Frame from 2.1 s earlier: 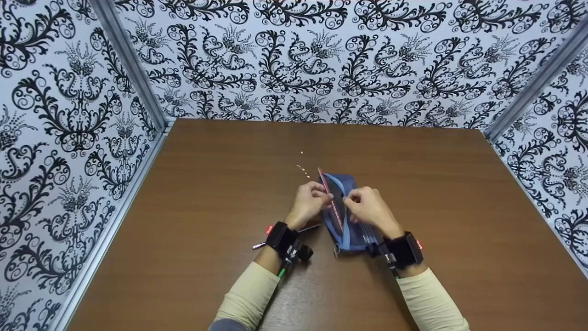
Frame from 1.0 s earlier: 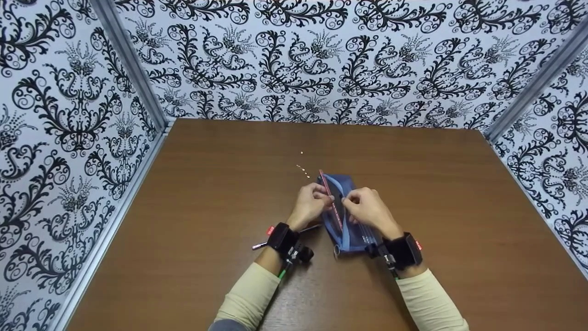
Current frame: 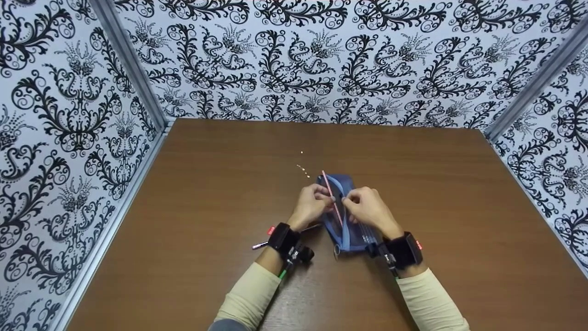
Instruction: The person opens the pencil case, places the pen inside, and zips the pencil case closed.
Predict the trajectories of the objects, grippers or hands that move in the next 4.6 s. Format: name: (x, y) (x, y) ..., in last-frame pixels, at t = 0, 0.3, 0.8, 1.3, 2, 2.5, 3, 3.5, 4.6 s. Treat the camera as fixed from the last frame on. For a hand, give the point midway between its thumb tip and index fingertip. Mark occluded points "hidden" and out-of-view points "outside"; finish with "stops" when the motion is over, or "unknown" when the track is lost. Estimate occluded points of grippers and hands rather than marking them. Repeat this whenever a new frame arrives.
red pencil: (333, 200) (333, 202) (334, 202) (336, 201) (337, 201) (343, 203) (355, 200) stops
left hand: (333, 200) (333, 201) (334, 202) (334, 201) (338, 202) (344, 204) (341, 205) (335, 207) (309, 222)
right hand: (346, 207) (345, 207) (346, 207) (346, 207) (346, 207) (346, 205) (349, 204) (349, 203) (359, 197)

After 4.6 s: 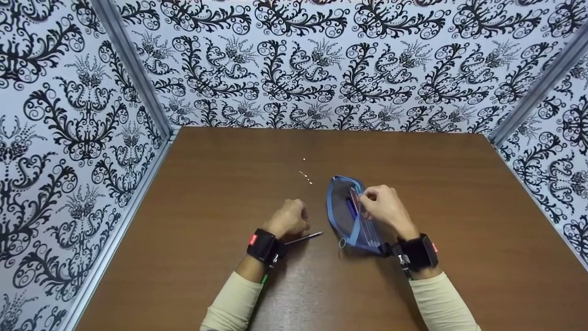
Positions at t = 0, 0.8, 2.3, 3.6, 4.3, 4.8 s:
dark purple pencil: (289, 243) (289, 243) (294, 238) (307, 223) (315, 216) (315, 213)
left hand: (311, 229) (293, 242) (293, 242) (311, 226) (317, 219) (317, 215)

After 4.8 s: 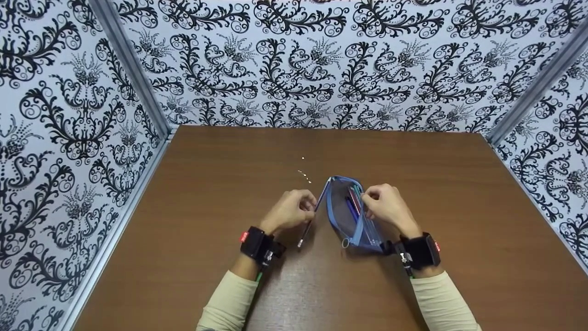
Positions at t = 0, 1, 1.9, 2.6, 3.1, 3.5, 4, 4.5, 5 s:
dark purple pencil: (314, 212) (308, 198) (306, 195) (309, 194) (312, 196) (316, 199) (319, 201) (323, 204) (328, 209)
left hand: (316, 214) (309, 199) (308, 195) (310, 195) (313, 196) (317, 199) (320, 201) (324, 205) (329, 209)

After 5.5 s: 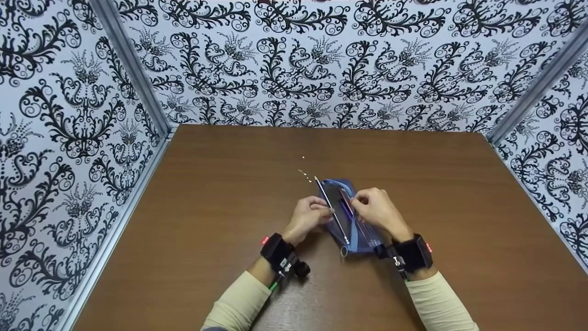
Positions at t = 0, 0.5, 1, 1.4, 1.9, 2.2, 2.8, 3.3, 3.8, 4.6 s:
dark purple pencil: (332, 211) (333, 212) (335, 214) (336, 214) (337, 215) (338, 216) (343, 217) (346, 215) stops
left hand: (333, 212) (333, 213) (336, 216) (337, 217) (338, 219) (338, 219) (344, 221) (348, 225) (348, 241) (351, 243)
right hand: (353, 207) (351, 208) (351, 209) (349, 210) (347, 210) (347, 211) (349, 209) (354, 204) (360, 199) (363, 197)

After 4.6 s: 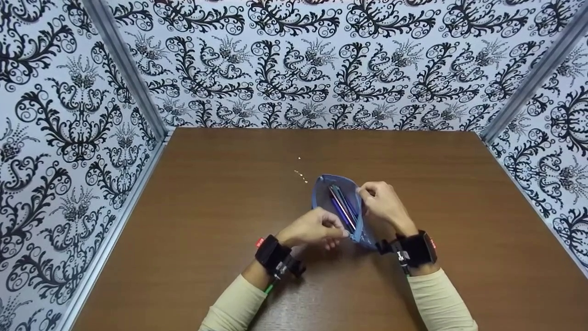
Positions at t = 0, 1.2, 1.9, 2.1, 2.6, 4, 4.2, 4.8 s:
blue mesh pencil case: (344, 211) (343, 198) (342, 188) (343, 187) (345, 184) (345, 188) stops
left hand: (347, 241) (365, 219) (370, 205) (372, 205) (373, 201) (367, 200) (363, 199) (358, 197)
right hand: (358, 196) (371, 196) (367, 211) (369, 210) stops

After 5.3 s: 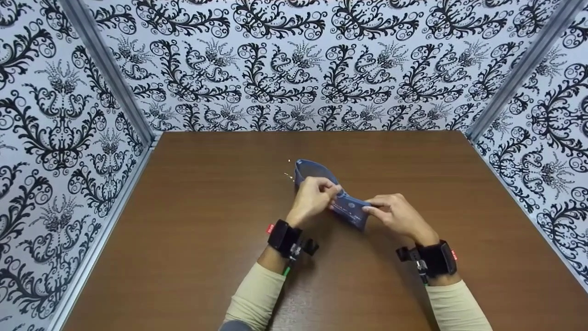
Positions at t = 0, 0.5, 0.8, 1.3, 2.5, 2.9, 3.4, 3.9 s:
blue mesh pencil case: (332, 196) (329, 198) (327, 200) (325, 201) (320, 200) (320, 201) (321, 202) (323, 206)
left hand: (343, 195) (335, 191) (328, 188) (320, 185) (298, 182) (289, 182) (277, 182) (276, 185)

